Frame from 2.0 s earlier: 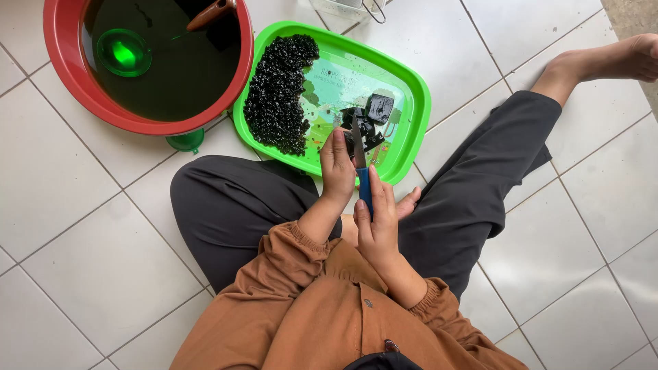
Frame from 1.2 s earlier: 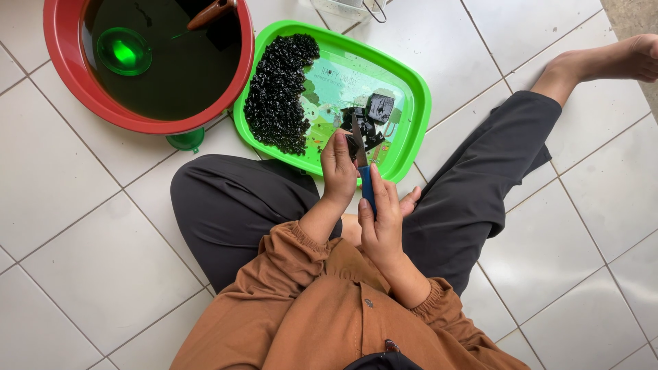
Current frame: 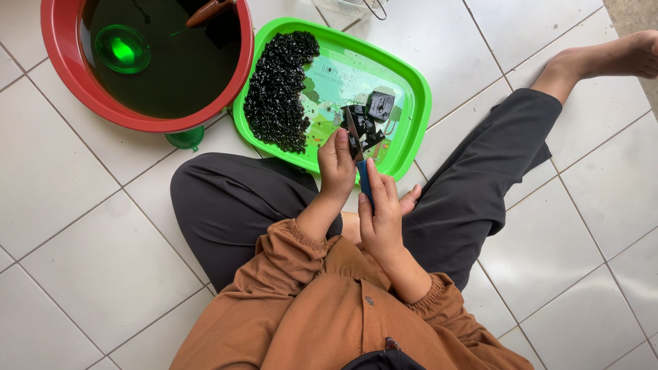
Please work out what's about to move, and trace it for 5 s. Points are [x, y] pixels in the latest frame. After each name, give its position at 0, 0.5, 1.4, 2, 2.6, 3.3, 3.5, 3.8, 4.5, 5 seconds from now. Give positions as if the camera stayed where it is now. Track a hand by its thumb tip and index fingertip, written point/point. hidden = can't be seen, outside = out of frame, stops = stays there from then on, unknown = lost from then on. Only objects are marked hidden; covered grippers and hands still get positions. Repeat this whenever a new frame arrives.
blue-handled knife: [361, 160] [365, 153] [366, 160] [355, 170] [354, 180] [355, 174] [357, 179] [362, 170] [378, 186] [378, 192]
black grass jelly strip: [354, 146] [354, 144] [348, 149] [339, 151] [337, 150] [337, 149] [335, 149] [344, 152] stops
left hand: [338, 131]/[352, 153] [344, 129]/[378, 130] [341, 125]/[359, 118] [327, 126]/[352, 139] [320, 122]/[345, 133] [321, 122]/[348, 134] [321, 120]/[346, 131] [334, 123]/[360, 136] [334, 121]/[365, 131] [334, 121]/[363, 130]
right hand: [363, 193]/[372, 161] [369, 184]/[376, 152] [376, 189]/[376, 159] [360, 200]/[361, 169] [363, 214]/[363, 180] [363, 205]/[361, 168] [368, 208]/[364, 177] [372, 201]/[369, 166] [394, 215]/[388, 182] [393, 218]/[385, 185]

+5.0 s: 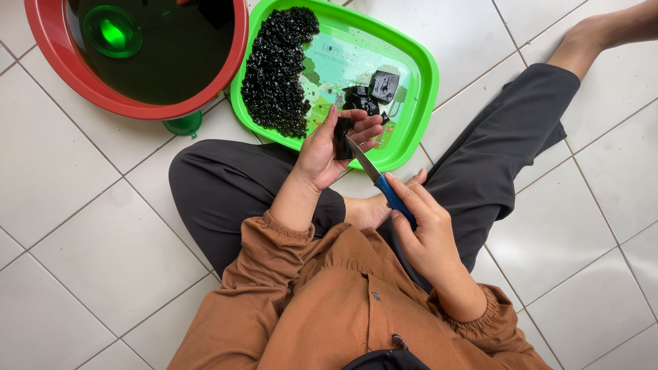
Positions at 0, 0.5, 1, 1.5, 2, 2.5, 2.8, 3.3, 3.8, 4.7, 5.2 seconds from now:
blue-handled knife: [379, 181] [373, 184] [363, 177] [365, 175] [365, 172] [367, 167] stops
black grass jelly strip: [342, 139] [336, 132] [342, 134] [344, 131] [344, 130] [350, 133] [349, 130] [350, 129] [355, 132] [357, 132] [352, 129]
left hand: [333, 105]/[364, 114] [320, 105]/[345, 105] [325, 108]/[346, 110] [326, 107]/[346, 108] [325, 105]/[347, 106] [333, 107]/[356, 108] [326, 106]/[351, 103] [327, 107]/[353, 104] [334, 108]/[360, 106] [336, 107]/[362, 104] [329, 105]/[360, 97]
right hand: [395, 208]/[387, 174] [386, 213]/[380, 175] [371, 206]/[372, 174] [372, 205]/[374, 173] [372, 202]/[375, 171] [373, 196]/[376, 164] [376, 198]/[381, 165] stops

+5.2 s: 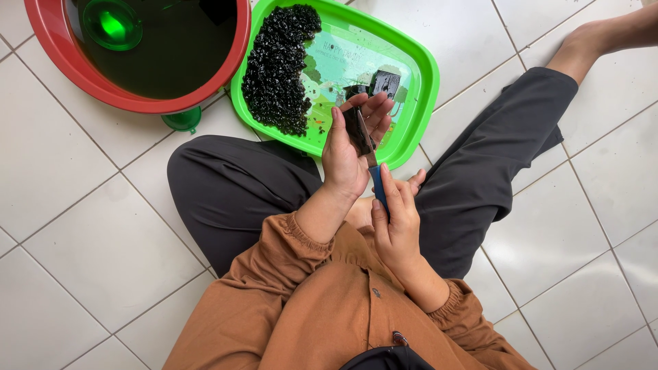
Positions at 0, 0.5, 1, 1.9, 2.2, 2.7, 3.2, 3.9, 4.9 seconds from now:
left hand: [333, 106]/[364, 98] [338, 109]/[371, 95] [338, 108]/[370, 95] [306, 114]/[370, 81] [304, 113]/[369, 77] [326, 110]/[368, 79] [337, 107]/[362, 76] [333, 106]/[351, 81] [332, 113]/[338, 86]

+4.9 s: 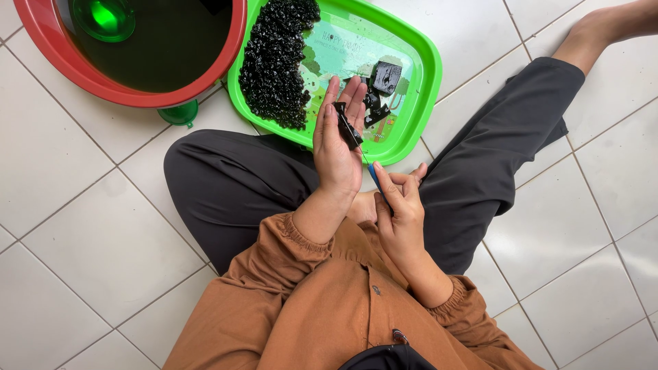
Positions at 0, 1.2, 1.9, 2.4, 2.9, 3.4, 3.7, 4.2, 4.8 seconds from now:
blue-handled knife: [370, 166] [371, 153] [356, 146] [353, 145] [347, 143] [341, 148] [346, 144] [349, 142] [351, 142]
black grass jelly strip: [347, 125] [355, 124] [344, 121] [338, 120] stops
left hand: [330, 106]/[337, 78] [364, 124]/[357, 91] [337, 113]/[339, 101] [333, 119]/[327, 108] [338, 119]/[326, 107] [329, 114]/[322, 105] [322, 109]/[324, 103] [323, 110]/[329, 105] [333, 114]/[336, 107]
right hand: [378, 191]/[377, 163] [377, 179]/[379, 148] [359, 168]/[362, 144] [354, 166]/[359, 142] [352, 171]/[351, 145] [353, 178]/[344, 151] [358, 171]/[350, 147] [355, 170]/[354, 143] [356, 170]/[358, 144]

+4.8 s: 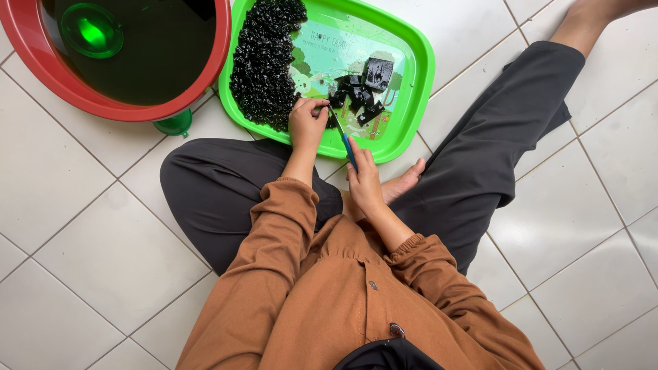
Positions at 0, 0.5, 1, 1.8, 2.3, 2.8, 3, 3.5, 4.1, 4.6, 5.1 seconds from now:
blue-handled knife: [344, 137] [339, 137] [332, 134] [334, 138] [337, 152] [353, 144] [344, 146] [340, 141] [351, 132] [408, 147] [415, 138]
black grass jelly strip: [326, 115] [326, 116] [328, 115] [329, 117] [328, 118] [321, 113] [322, 110] [318, 108] [323, 113] [339, 114] [356, 115]
pile of black grass jelly slices: [357, 97] [357, 97] [357, 97] [357, 97] [357, 97] [357, 97] [357, 97] [357, 97] [357, 97] [364, 106] [380, 109]
left hand: [325, 110]/[328, 102] [323, 109]/[323, 101] [323, 111]/[322, 103] [323, 112]/[322, 104] [319, 112]/[320, 104] [314, 110]/[315, 101] [316, 107]/[316, 96] [316, 113]/[303, 85] [329, 125]/[326, 104] [368, 121]/[349, 77] [380, 114]/[378, 102]
right hand: [351, 165]/[351, 138] [344, 168]/[345, 140] [337, 166]/[336, 135] [339, 172]/[338, 138] [345, 182]/[343, 155] [356, 174]/[359, 144] [349, 175]/[350, 146] [348, 168]/[346, 142] [358, 160]/[357, 134] [410, 179]/[415, 154] [414, 170]/[420, 147]

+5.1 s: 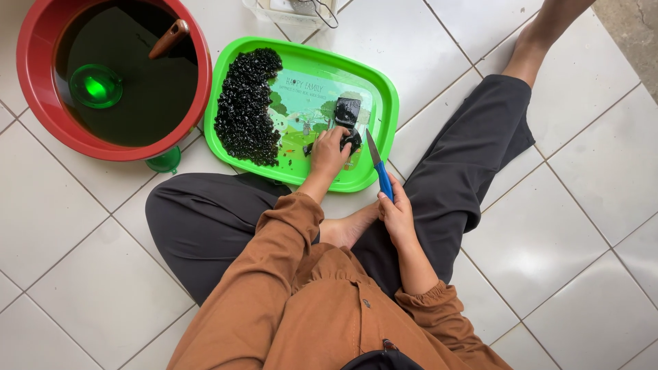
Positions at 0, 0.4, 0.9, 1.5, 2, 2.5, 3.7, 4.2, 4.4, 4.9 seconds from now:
blue-handled knife: [379, 164] [378, 163] [377, 161] [378, 161] [369, 164] [352, 159] [333, 146] stops
square black grass jelly block: [347, 112] [347, 112] [347, 112] [347, 112] [346, 115] [320, 141] stops
pile of black grass jelly slices: [349, 141] [348, 145] [360, 145] [356, 150] [361, 145] stops
left hand: [351, 146]/[348, 135] [333, 148]/[323, 131] [366, 161]/[357, 131] [343, 159]/[341, 146] [341, 123]/[350, 105] [327, 155]/[313, 124] [330, 149]/[326, 125] stops
right hand: [382, 194]/[385, 173] [382, 191]/[385, 169] [380, 192]/[383, 170] [380, 191]/[385, 168] [373, 187]/[375, 170] [356, 174]/[358, 162] [335, 166]/[334, 140] stops

